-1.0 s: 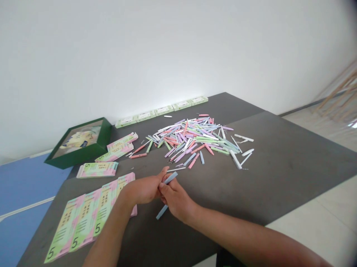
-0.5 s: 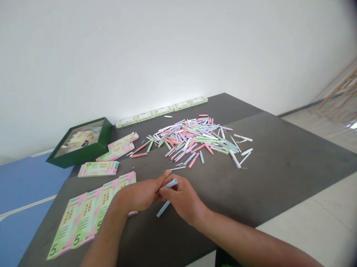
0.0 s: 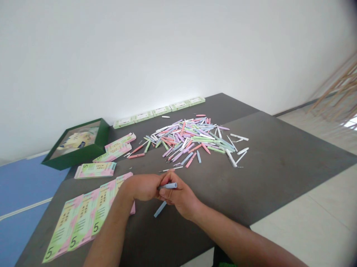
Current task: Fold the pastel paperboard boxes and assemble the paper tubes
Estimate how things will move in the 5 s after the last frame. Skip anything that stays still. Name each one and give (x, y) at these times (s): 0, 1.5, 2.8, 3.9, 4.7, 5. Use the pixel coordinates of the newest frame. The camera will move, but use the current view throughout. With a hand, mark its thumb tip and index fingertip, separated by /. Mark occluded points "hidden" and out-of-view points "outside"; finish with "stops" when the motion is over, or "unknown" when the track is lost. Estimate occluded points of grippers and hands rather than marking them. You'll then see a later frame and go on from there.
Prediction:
light blue pen barrel: (170, 186) hidden (159, 185) (148, 189) (145, 189) (144, 187)
right hand: (161, 193)/(166, 186) (180, 176)/(183, 176) (162, 185)/(161, 182) (198, 155)/(202, 151) (170, 172)/(166, 169) (167, 175)/(163, 172)

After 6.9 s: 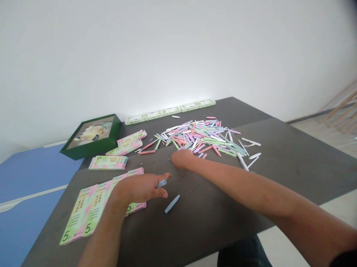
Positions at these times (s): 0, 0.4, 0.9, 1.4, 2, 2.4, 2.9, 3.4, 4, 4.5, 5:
light blue pen barrel: (161, 183) (161, 182) (163, 183) (164, 183) (165, 183) (163, 185) (165, 184) (165, 185) (165, 186) (167, 187) (169, 189)
light blue pen tip section: (182, 153) (184, 153) (192, 165) (185, 178) (196, 175) (191, 174) (190, 177) (206, 169) (202, 167) (192, 175) (185, 182)
white pen refill: (181, 162) (181, 161) (178, 172) (173, 180) (175, 178) (173, 180) (175, 179) (175, 180) (176, 181) (175, 183) hidden
left hand: (168, 193)/(170, 174) (168, 192)/(170, 175) (167, 195)/(167, 191) unknown
right hand: (176, 165)/(176, 163) (181, 159)/(178, 156) (182, 168)/(184, 167) (175, 185)/(170, 173) (185, 178)/(183, 172) (180, 176)/(178, 175) (178, 185)/(177, 166) (209, 162)/(199, 168) (210, 163)/(202, 163) (197, 175)/(189, 172) (185, 186)/(183, 182)

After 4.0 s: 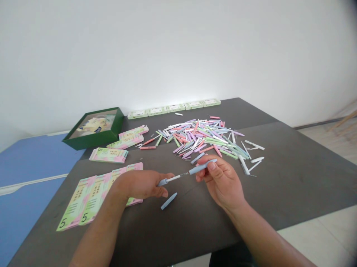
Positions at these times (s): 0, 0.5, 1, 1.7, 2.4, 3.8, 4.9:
light blue pen barrel: (163, 182) (164, 184) (167, 186) (168, 187) stops
light blue pen tip section: (202, 167) (190, 173) (183, 180) (184, 182) (184, 182) stops
right hand: (210, 163)/(202, 162) (196, 174)/(188, 171) (183, 184)/(181, 180) (178, 185)/(186, 184) (178, 190)/(184, 183) (183, 190)/(184, 183) (184, 193)/(182, 182)

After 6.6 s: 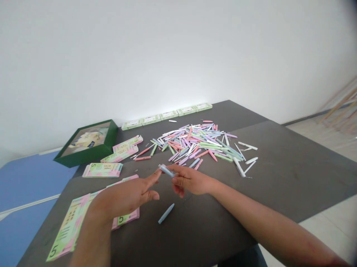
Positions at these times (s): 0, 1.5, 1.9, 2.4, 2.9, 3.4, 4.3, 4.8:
light blue pen barrel: (166, 171) (198, 156) (195, 158) (162, 182) (151, 180) (143, 185) (148, 181) (148, 181)
light blue pen tip section: hidden (193, 180) (192, 181) (163, 203) (153, 204) (149, 205) hidden hidden
left hand: (161, 195)/(162, 172) (162, 206)/(167, 187) (161, 207)/(166, 189) (157, 199)/(159, 182) (157, 203)/(158, 186) (149, 211)/(152, 193) (143, 227)/(153, 204) (139, 230)/(149, 209)
right hand: (172, 181)/(166, 176) (201, 146)/(199, 163) (197, 149)/(194, 161) (160, 171)/(161, 180) (153, 182)/(156, 171) (148, 189)/(149, 180) (146, 208)/(141, 201) (145, 207)/(145, 198)

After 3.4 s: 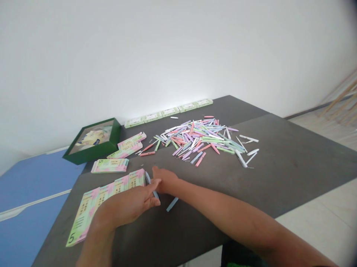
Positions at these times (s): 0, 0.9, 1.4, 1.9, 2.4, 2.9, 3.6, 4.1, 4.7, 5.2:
light blue pen barrel: (172, 204) hidden hidden hidden (176, 178) (184, 179) (177, 178) (175, 181) (173, 184) (174, 187)
left hand: (158, 200)/(159, 184) (153, 213)/(160, 195) (149, 217)/(156, 200) (149, 218)/(155, 199) (151, 215)/(157, 198) (173, 187)/(170, 165) (180, 189)/(179, 183) unknown
right hand: (154, 182)/(154, 174) (153, 199)/(148, 193) (152, 198)/(151, 190) (150, 195)/(151, 188) (176, 180)/(171, 178) (177, 174)/(176, 171) (178, 180)/(180, 175) (194, 151)/(190, 151) (194, 153)/(191, 154) (184, 159)/(184, 158)

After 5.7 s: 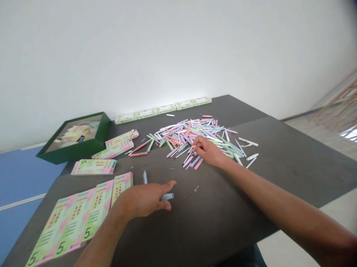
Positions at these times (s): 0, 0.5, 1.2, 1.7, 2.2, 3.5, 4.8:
light blue pen barrel: (167, 197) (169, 199) (171, 201) (172, 202) (173, 203) hidden (176, 207)
small pink pen plunger: (194, 147) (209, 171) hidden hidden (207, 172) (208, 175) (205, 184)
left hand: (168, 207)/(174, 181) (169, 210)/(175, 189) (171, 212)/(175, 194) (171, 212)/(174, 195) (172, 213)/(174, 198) unknown
right hand: (196, 150)/(192, 147) (209, 173)/(206, 170) (195, 198)/(191, 196) (201, 184)/(196, 185) (208, 168)/(206, 168) (211, 176)/(207, 177) (208, 185)/(209, 187)

